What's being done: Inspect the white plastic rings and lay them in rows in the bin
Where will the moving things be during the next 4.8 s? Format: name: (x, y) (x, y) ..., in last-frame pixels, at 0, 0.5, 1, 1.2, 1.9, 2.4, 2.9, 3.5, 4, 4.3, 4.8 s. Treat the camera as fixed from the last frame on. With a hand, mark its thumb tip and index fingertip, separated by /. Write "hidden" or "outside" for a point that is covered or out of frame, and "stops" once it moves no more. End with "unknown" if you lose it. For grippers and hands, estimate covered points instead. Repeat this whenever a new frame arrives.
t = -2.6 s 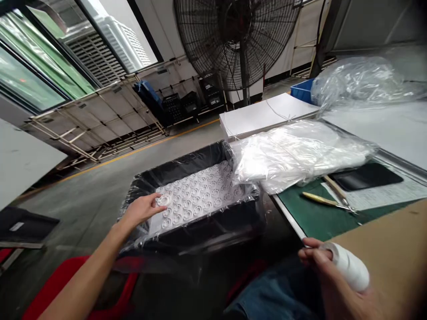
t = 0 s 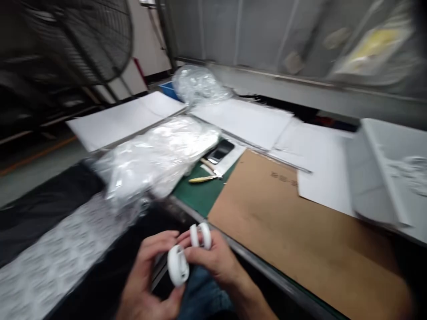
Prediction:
white plastic ring: (177, 265) (169, 273) (171, 271) (173, 272) (173, 271) (177, 257) (170, 253) (173, 257) (167, 263) (167, 264) (169, 267)
white plastic ring: (195, 236) (185, 247) (186, 244) (187, 242) (192, 240) (194, 238) (197, 233) (198, 236) (195, 242) (194, 242) (191, 246)
white plastic ring: (205, 236) (195, 246) (195, 243) (197, 241) (201, 240) (202, 237) (207, 234) (208, 236) (205, 239) (205, 240) (202, 245)
left hand: (174, 276)/(168, 254) (168, 288)/(165, 257) (170, 284)/(167, 256) (172, 283)/(167, 258) (174, 281)/(167, 256) (177, 271)/(173, 249) (172, 262)/(172, 248) (178, 272)/(175, 248) (168, 269)/(161, 253) (167, 269)/(160, 254) (177, 280)/(168, 256)
right hand: (172, 258)/(171, 251) (168, 262)/(168, 273) (170, 259)/(169, 268) (172, 258)/(168, 266) (174, 255)/(175, 255) (181, 251)/(180, 259) (183, 241)/(181, 245) (181, 248)/(181, 251) (178, 262)/(179, 264) (177, 262)/(178, 266) (175, 268)/(172, 274)

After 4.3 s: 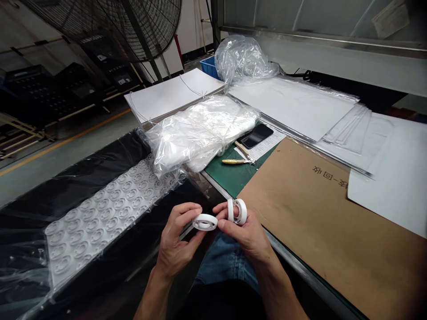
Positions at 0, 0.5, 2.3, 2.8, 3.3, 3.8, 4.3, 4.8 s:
white plastic ring: (205, 222) (206, 225) (56, 295) hidden hidden hidden hidden hidden
white plastic ring: (231, 211) (230, 213) hidden hidden (196, 237) (192, 232) (207, 235) (207, 234)
white plastic ring: (241, 212) (239, 215) hidden hidden hidden (207, 222) (218, 219) (215, 221)
left hand: (203, 226)/(202, 213) (212, 237)/(205, 216) (65, 295)/(61, 289) (82, 259)/(82, 261) (185, 253)/(177, 224) (183, 239)/(181, 222) (209, 251)/(199, 221) (210, 256)/(200, 223)

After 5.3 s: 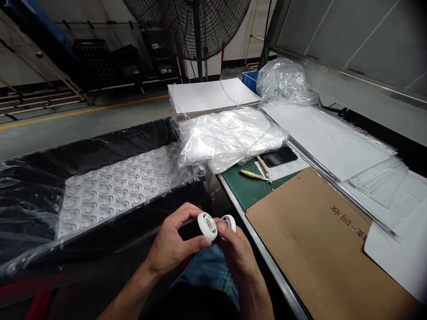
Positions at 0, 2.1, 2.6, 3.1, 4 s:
white plastic ring: (207, 226) outside outside stops
white plastic ring: (228, 224) outside (297, 275) (250, 239) (239, 251)
right hand: (218, 222)/(207, 227) outside (306, 284)/(280, 274) (249, 254)/(244, 240) (246, 250)/(234, 250)

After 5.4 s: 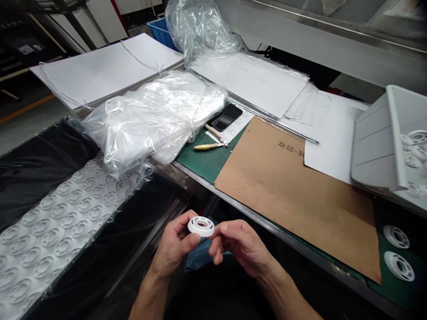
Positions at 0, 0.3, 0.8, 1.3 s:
left hand: (200, 236)/(203, 232) (201, 242)/(206, 230) (206, 238)/(202, 211) (209, 244)/(201, 218)
right hand: (219, 225)/(208, 243) (216, 225)/(212, 245) (210, 240)/(209, 236) (212, 241)/(208, 239)

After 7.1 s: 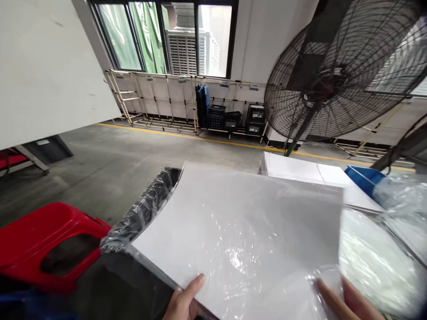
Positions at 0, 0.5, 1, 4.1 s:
plastic-wrapped white sheet: (247, 244) (223, 226) (212, 219) (200, 223)
left hand: (204, 270)/(212, 275) (209, 256)/(214, 269) (194, 236)/(197, 232) (185, 195)/(184, 190)

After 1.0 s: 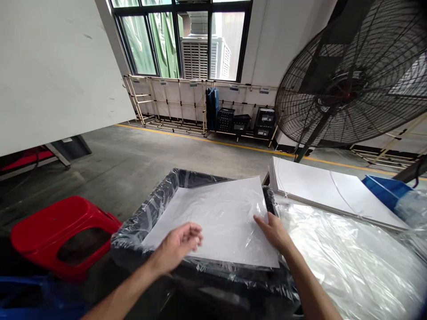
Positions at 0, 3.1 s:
plastic-wrapped white sheet: (217, 222) (205, 226)
left hand: (199, 238)/(202, 234) (191, 196)/(191, 191)
right hand: (256, 214)/(258, 218) (237, 259)/(240, 254)

